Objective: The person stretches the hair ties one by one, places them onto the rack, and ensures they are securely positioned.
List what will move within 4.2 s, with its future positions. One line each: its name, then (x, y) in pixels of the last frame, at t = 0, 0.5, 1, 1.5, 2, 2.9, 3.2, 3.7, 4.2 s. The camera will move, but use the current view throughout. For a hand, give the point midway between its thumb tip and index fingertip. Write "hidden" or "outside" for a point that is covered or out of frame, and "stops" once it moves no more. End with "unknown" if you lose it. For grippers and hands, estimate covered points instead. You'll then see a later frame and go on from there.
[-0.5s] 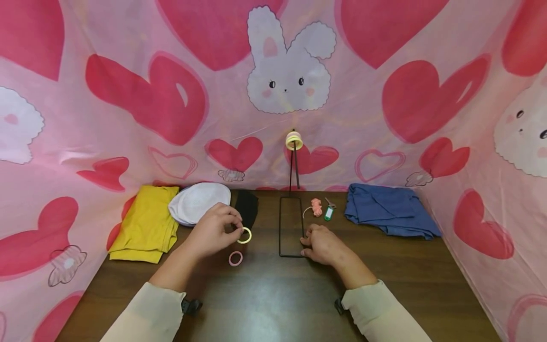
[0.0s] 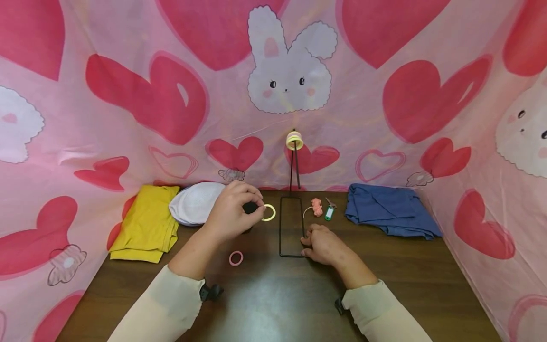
yellow hair tie: (268, 213) (289, 193) (297, 185) (296, 166) (292, 147) stops
left hand: (261, 209) (281, 188) (289, 181) (288, 163) (285, 144) (265, 192) (258, 218) (243, 248) (239, 257)

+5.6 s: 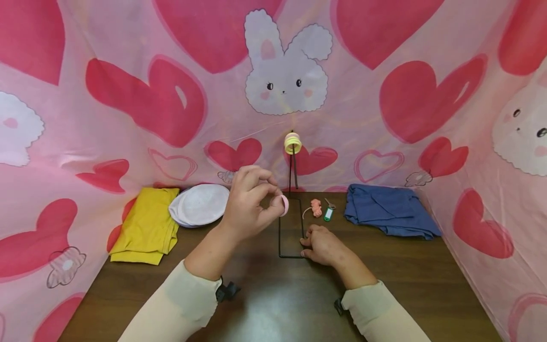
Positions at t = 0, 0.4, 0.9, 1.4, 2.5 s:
pink hair tie: (283, 205) (298, 192) (293, 173) (294, 159) (294, 151)
left hand: (276, 196) (289, 185) (286, 167) (287, 153) (282, 153)

